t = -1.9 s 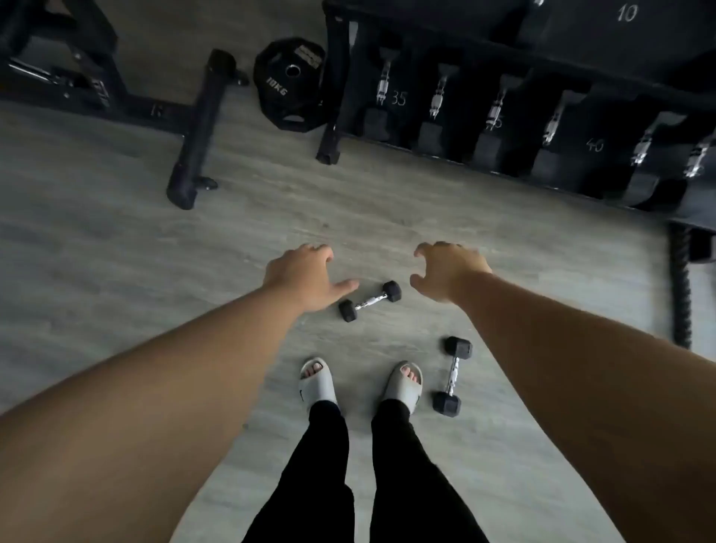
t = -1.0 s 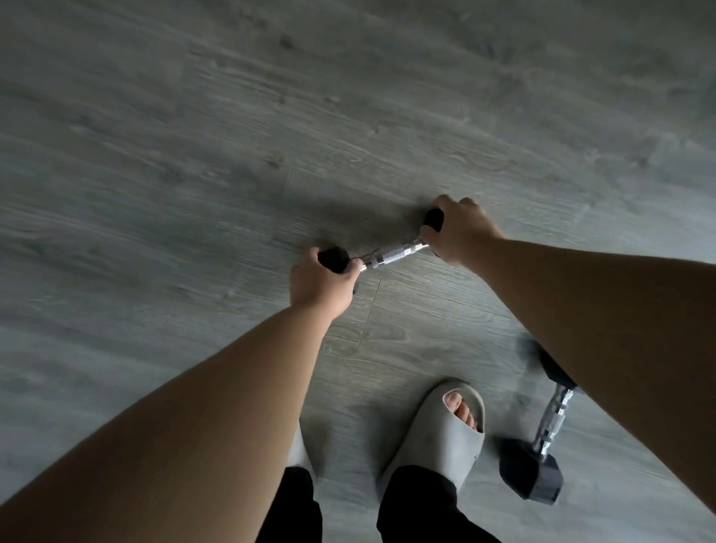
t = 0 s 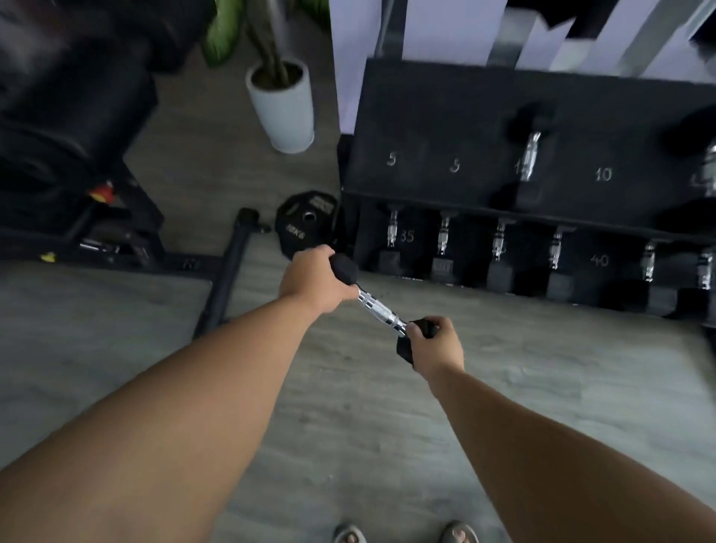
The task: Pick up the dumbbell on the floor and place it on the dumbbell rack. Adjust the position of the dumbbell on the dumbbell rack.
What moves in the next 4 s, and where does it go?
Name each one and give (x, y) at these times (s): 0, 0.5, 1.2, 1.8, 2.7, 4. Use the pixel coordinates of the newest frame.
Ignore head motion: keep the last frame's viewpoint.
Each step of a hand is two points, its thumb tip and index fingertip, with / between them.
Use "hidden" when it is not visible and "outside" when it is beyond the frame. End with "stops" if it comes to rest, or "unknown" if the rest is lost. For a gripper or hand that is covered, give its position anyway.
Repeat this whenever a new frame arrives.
small black hex dumbbell with chrome handle: (380, 310) (413, 179) (397, 132) (393, 155) stops
left hand: (357, 285)/(341, 266) (408, 142)/(401, 111) (404, 104)/(414, 79) (396, 130)/(403, 115) (456, 30)/(447, 28) (552, 89)/(565, 72)
right hand: (410, 320)/(422, 318) (427, 212)/(438, 221) (397, 161)/(405, 176) (395, 178)/(404, 190) (543, 65)/(556, 68) (566, 145)/(579, 157)

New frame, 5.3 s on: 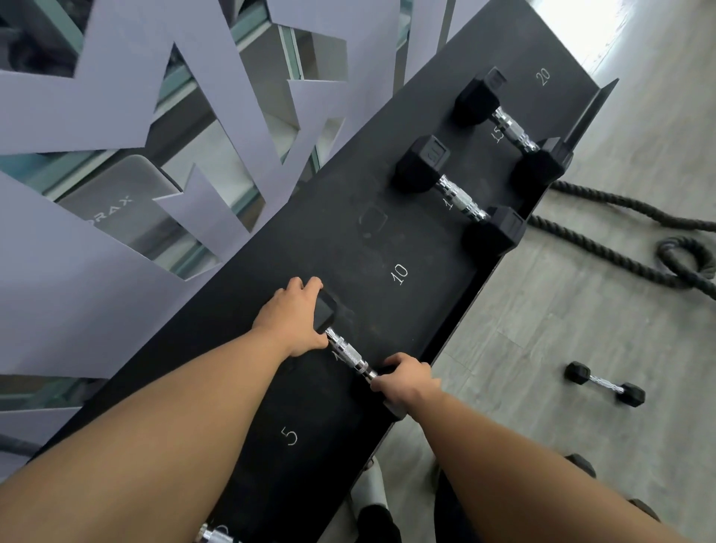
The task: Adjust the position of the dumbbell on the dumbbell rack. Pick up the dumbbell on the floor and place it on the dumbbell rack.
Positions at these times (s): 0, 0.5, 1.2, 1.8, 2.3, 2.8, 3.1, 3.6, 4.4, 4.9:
medium black hex dumbbell with chrome handle: (351, 354) (388, 282) (413, 272) stops
left hand: (325, 339)/(317, 292) (363, 270)/(346, 226) (390, 257)/(377, 217) (364, 198)/(352, 180) outside unknown
right hand: (375, 381)/(382, 362) (414, 304)/(418, 287) (435, 293)/(446, 279) (463, 213)/(461, 204) outside unknown

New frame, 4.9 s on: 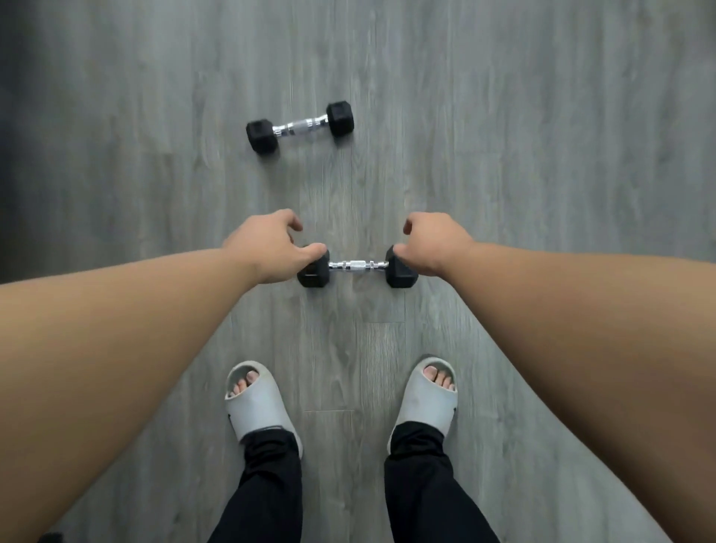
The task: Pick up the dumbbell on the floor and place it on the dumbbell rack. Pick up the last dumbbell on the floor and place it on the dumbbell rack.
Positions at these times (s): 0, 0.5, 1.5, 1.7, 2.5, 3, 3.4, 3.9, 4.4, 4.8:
medium black hex dumbbell with chrome handle: (358, 265) (358, 265) (71, 212) hidden hidden hidden hidden hidden hidden hidden
left hand: (328, 246)/(302, 231) (340, 267)/(309, 242) outside unknown
right hand: (402, 246)/(409, 238) (381, 261)/(401, 245) (123, 197)/(200, 162) unknown

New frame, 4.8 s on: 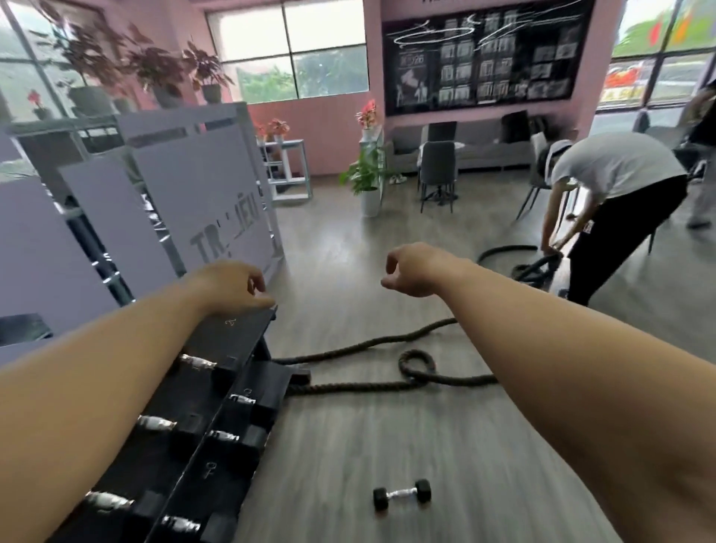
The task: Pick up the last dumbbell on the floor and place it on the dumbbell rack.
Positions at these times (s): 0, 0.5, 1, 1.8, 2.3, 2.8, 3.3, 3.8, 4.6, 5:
small black hex dumbbell with chrome handle: (402, 494) (402, 494) (402, 494) (402, 494) (402, 494) (400, 491) (350, 389) (297, 259) (149, 408) outside
left hand: (280, 301)/(266, 294) (329, 262)/(319, 256) (373, 282)/(360, 277) (385, 410)/(373, 413) (382, 475)/(370, 476) (388, 496)/(377, 489) (337, 393)/(327, 389) (279, 262)/(264, 252) (104, 420)/(65, 397) outside
right hand: (384, 279)/(392, 271) (391, 252)/(401, 248) (420, 278)/(427, 277) (423, 419)/(428, 421) (415, 472)/(420, 468) (413, 489)/(417, 481) (364, 386)/(369, 380) (314, 257)/(320, 248) (176, 417)/(200, 397) outside

